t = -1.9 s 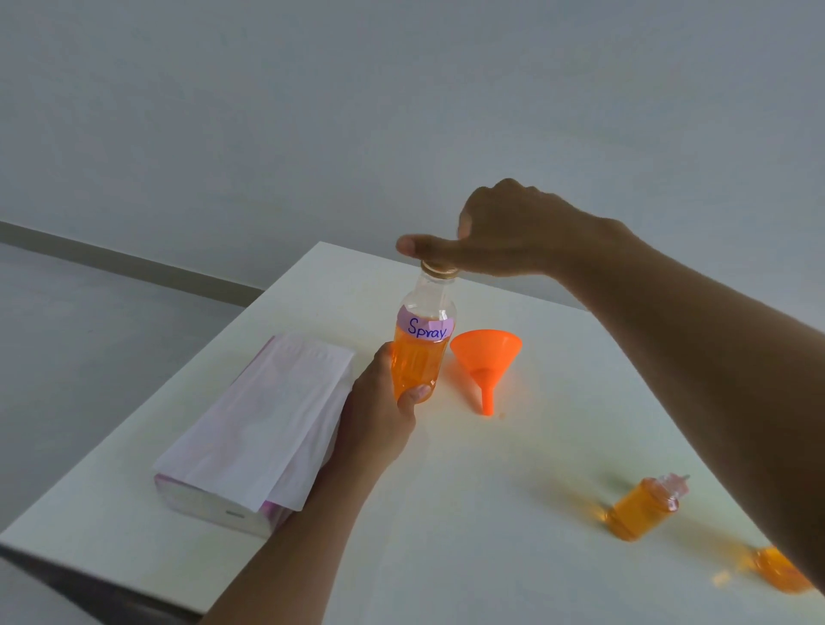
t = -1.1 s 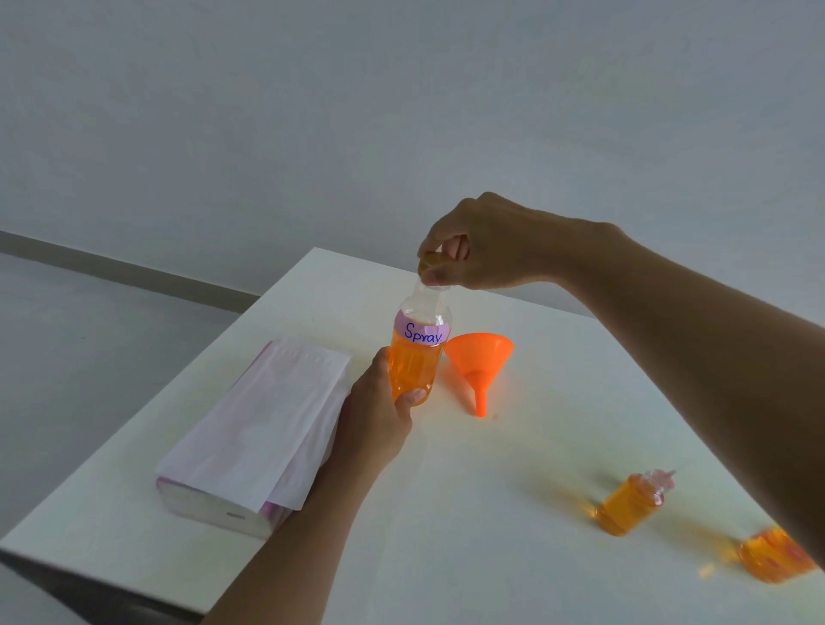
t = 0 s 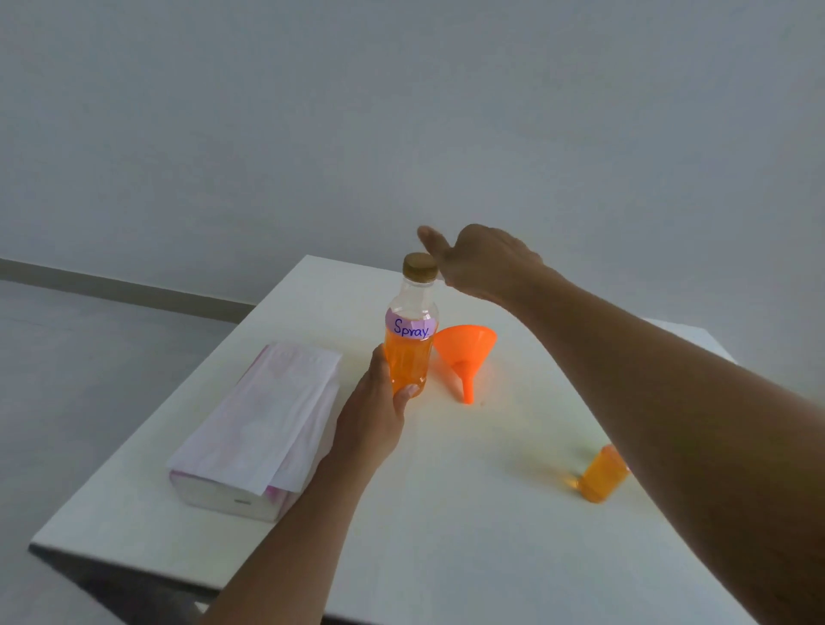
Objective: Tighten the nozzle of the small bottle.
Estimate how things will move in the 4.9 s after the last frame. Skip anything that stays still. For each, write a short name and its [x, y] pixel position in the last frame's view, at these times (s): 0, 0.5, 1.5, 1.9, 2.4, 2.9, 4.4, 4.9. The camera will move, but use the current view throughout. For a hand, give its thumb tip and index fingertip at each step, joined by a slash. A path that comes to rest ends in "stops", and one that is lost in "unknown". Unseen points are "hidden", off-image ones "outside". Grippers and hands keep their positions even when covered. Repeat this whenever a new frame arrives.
small slim clear bottle: [603, 474] [603, 474] [575, 442] [569, 446] [574, 454] [585, 465] [605, 473] [573, 452]
pink spray nozzle: [634, 451] [634, 451] [693, 437] [696, 446] [681, 443] [643, 453] [646, 452] [621, 433]
clear cap of pink nozzle: hidden hidden hidden [725, 451] [710, 445] [669, 446] [667, 444] [640, 427]
left hand: [414, 383]/[381, 348] [537, 479]/[539, 433] [590, 451]/[574, 414] [575, 456]/[580, 419] [580, 469]/[600, 437] [600, 478]/[611, 449] [621, 479]/[623, 454] [600, 472]/[581, 435]
right hand: [424, 226]/[456, 278] [704, 374]/[677, 332] [690, 433]/[685, 433] [691, 456]/[679, 431] [675, 459]/[663, 432] [626, 454]/[636, 455] [631, 453]/[627, 456] [610, 442]/[610, 448]

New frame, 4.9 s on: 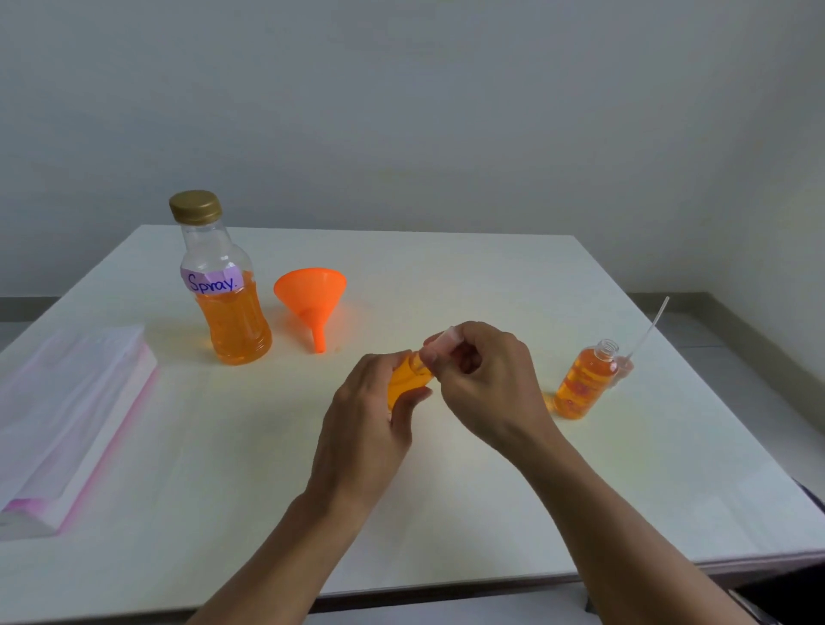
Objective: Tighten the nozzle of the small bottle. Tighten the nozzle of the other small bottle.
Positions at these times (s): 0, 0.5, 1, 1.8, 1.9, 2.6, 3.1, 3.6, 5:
pink spray nozzle: [440, 348] [400, 346] stops
small clear bottle with red print: [586, 380] [586, 380] [586, 380] [593, 379] [590, 377] [485, 406] [449, 428] [470, 426] [484, 432]
white spray nozzle: [621, 369] [621, 369] [621, 369] [628, 368] [630, 366] [683, 321] [607, 324] [527, 388] [539, 392]
clear cap of white nozzle: hidden hidden hidden hidden hidden [706, 316] [629, 313] [542, 378] [550, 379]
clear cap of pink nozzle: [451, 338] [401, 333] stops
left hand: [426, 391]/[410, 359] [420, 390]/[392, 358] [417, 408]/[393, 392] [609, 398]/[583, 356] [605, 392]/[582, 359] [505, 429]/[488, 377] [481, 446]/[474, 399] [502, 448]/[491, 394] [514, 449]/[496, 396]
right hand: [437, 360]/[428, 366] [463, 365]/[472, 321] [579, 451]/[570, 435] [617, 362]/[624, 361] [620, 358]/[624, 363] [653, 348]/[642, 317] [576, 348]/[580, 337] [509, 419]/[496, 366] [524, 396]/[531, 386]

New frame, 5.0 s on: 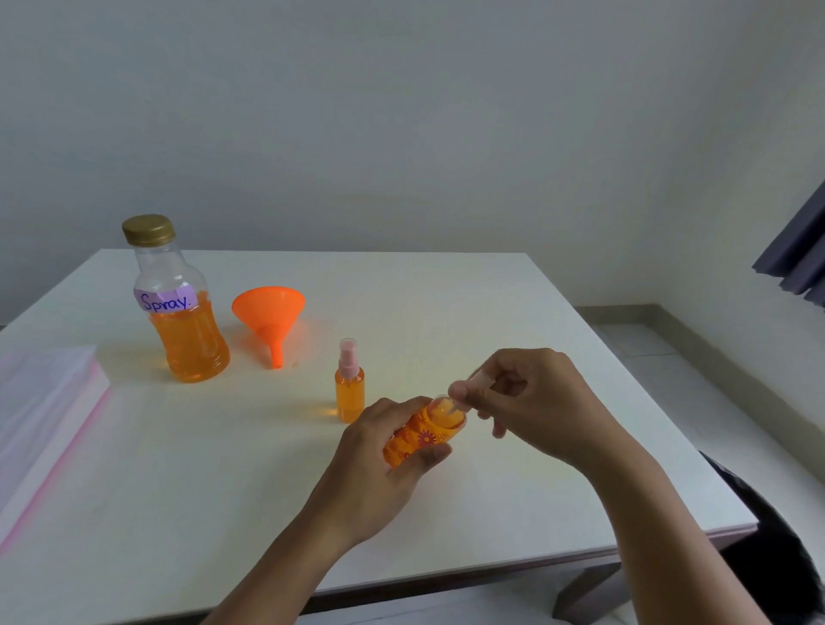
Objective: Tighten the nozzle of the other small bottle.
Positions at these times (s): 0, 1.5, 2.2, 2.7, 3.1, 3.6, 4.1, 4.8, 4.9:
small clear bottle with red print: [423, 432] [433, 432] [417, 414] [405, 411] [415, 420] [440, 443] [435, 424] [451, 366] [446, 372]
white spray nozzle: [469, 392] [457, 375] [455, 375] [443, 375] [433, 372] [449, 384] [442, 383] [452, 338] [449, 345]
clear cap of white nozzle: [481, 380] [465, 361] [468, 365] [480, 352] [497, 388] [506, 397] [516, 390] [543, 375] [542, 374]
left hand: [452, 447]/[439, 399] [457, 438]/[449, 399] [449, 432]/[416, 381] [436, 427]/[419, 380] [445, 432]/[419, 363] [469, 449]/[426, 354] [462, 410]/[453, 351] [459, 352]/[455, 328] [456, 357]/[450, 333]
right hand: [455, 395]/[467, 388] [454, 379]/[446, 348] [443, 377]/[446, 381] [465, 357]/[457, 359] [492, 389]/[480, 373] [495, 398]/[487, 386] [503, 391]/[494, 381] [531, 379]/[526, 364] [530, 378]/[525, 363]

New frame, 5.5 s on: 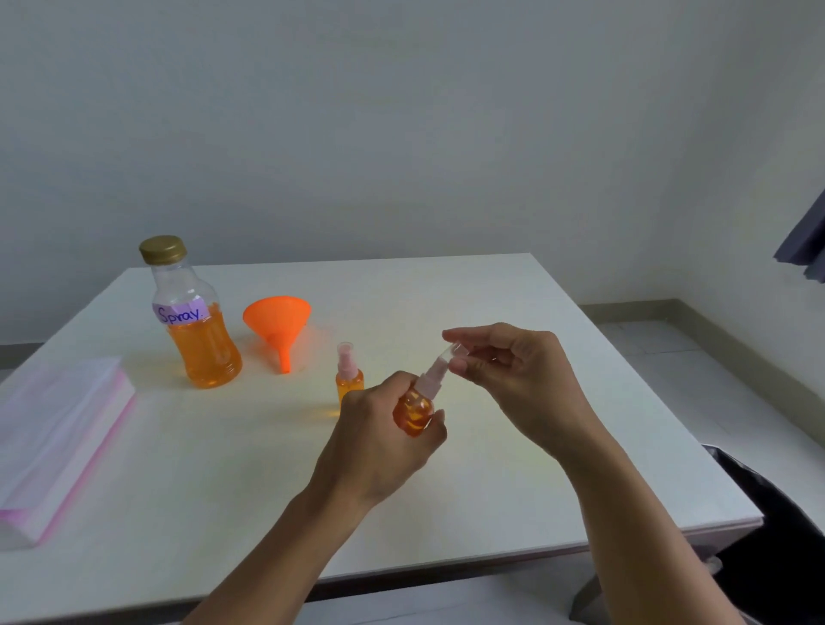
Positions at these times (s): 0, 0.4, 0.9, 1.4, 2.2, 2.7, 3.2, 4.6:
small slim clear bottle: [349, 387] [349, 387] [349, 387] [334, 399] [336, 407] [367, 409] [366, 407] hidden
pink spray nozzle: [347, 361] [347, 361] [347, 361] [342, 361] [361, 367] [389, 381] [394, 384] [403, 353]
small clear bottle with red print: [412, 411] [400, 404] [236, 406] [161, 393] [168, 408] stops
white spray nozzle: [433, 378] [419, 376] [234, 356] [153, 364] [145, 367] stops
clear cap of white nozzle: [452, 353] [430, 363] [232, 343] [148, 352] [138, 357] stops
clear cap of pink nozzle: [346, 350] [346, 350] [346, 350] [343, 350] [365, 358] [397, 370] [403, 373] [489, 350]
left hand: [449, 412]/[428, 398] [418, 411]/[400, 414] [259, 381]/[247, 387] [192, 373]/[176, 373] [334, 420]/[303, 352] [391, 410]/[389, 373] [384, 415]/[391, 384] [405, 365]/[415, 335]
right hand: [452, 360]/[445, 335] [437, 360]/[418, 342] [445, 372]/[417, 357] [330, 351]/[347, 352] [348, 374]/[356, 369] [399, 370]/[387, 382] [403, 367]/[390, 379] [484, 347]/[479, 353]

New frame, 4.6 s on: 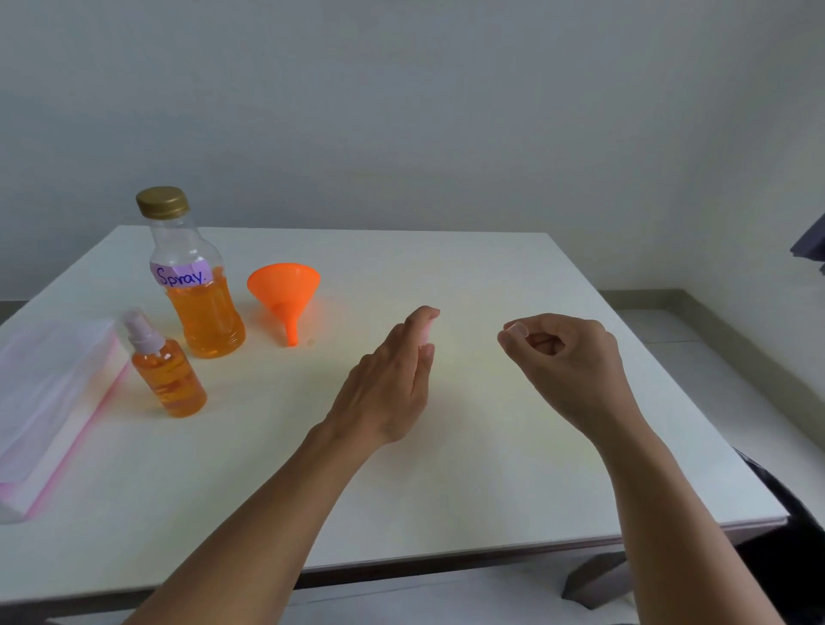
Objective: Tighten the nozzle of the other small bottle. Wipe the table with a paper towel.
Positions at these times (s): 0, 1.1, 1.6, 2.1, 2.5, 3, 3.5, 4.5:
small slim clear bottle: hidden [380, 387] [348, 412] [208, 394] [132, 441] [153, 434] stops
pink spray nozzle: [423, 331] [402, 364] [363, 386] [198, 358] [116, 409] [127, 395] stops
clear cap of pink nozzle: [518, 332] [421, 348] [373, 374] [197, 342] [108, 394] [116, 382] stops
white paper towel: [49, 393] [49, 393] [49, 393] [49, 393] [49, 393] [49, 393] [5, 401] [270, 526]
left hand: [427, 344]/[437, 313] [425, 386]/[405, 374] [391, 408]/[370, 391] [216, 391]/[192, 344] [164, 440]/[126, 395] [55, 467]/outside outside [255, 464]/[270, 446]
right hand: [514, 329]/[507, 335] [421, 353]/[415, 331] [378, 373]/[359, 364] [420, 346]/[416, 307] [385, 389]/[365, 361] [252, 501]/[230, 490] [248, 503]/[226, 494] [278, 515]/[283, 499]

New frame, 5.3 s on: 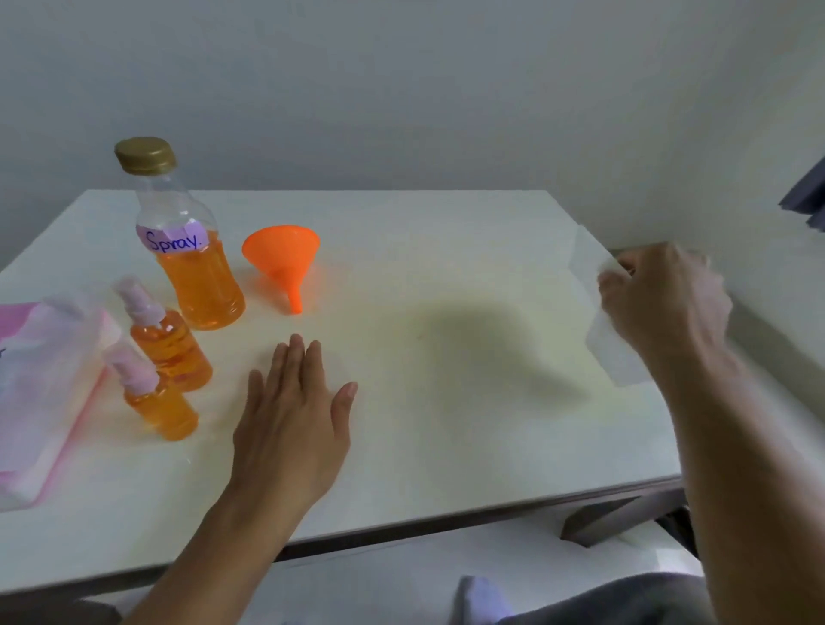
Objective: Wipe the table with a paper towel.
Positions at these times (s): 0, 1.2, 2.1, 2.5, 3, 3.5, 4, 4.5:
white paper towel: [608, 316] [399, 348] [445, 305] [421, 305] [362, 300] [374, 355] [396, 339] [416, 324]
left hand: [346, 382]/[312, 337] [341, 390]/[306, 339] [292, 396]/[266, 343] [290, 400]/[265, 343] [300, 398]/[272, 342] stops
right hand: [611, 283]/[610, 285] [342, 348]/[337, 311] [386, 297]/[390, 277] [387, 299]/[383, 299] [343, 310]/[316, 293] [383, 370]/[340, 358] [427, 399]/[397, 355] [468, 363]/[415, 317]

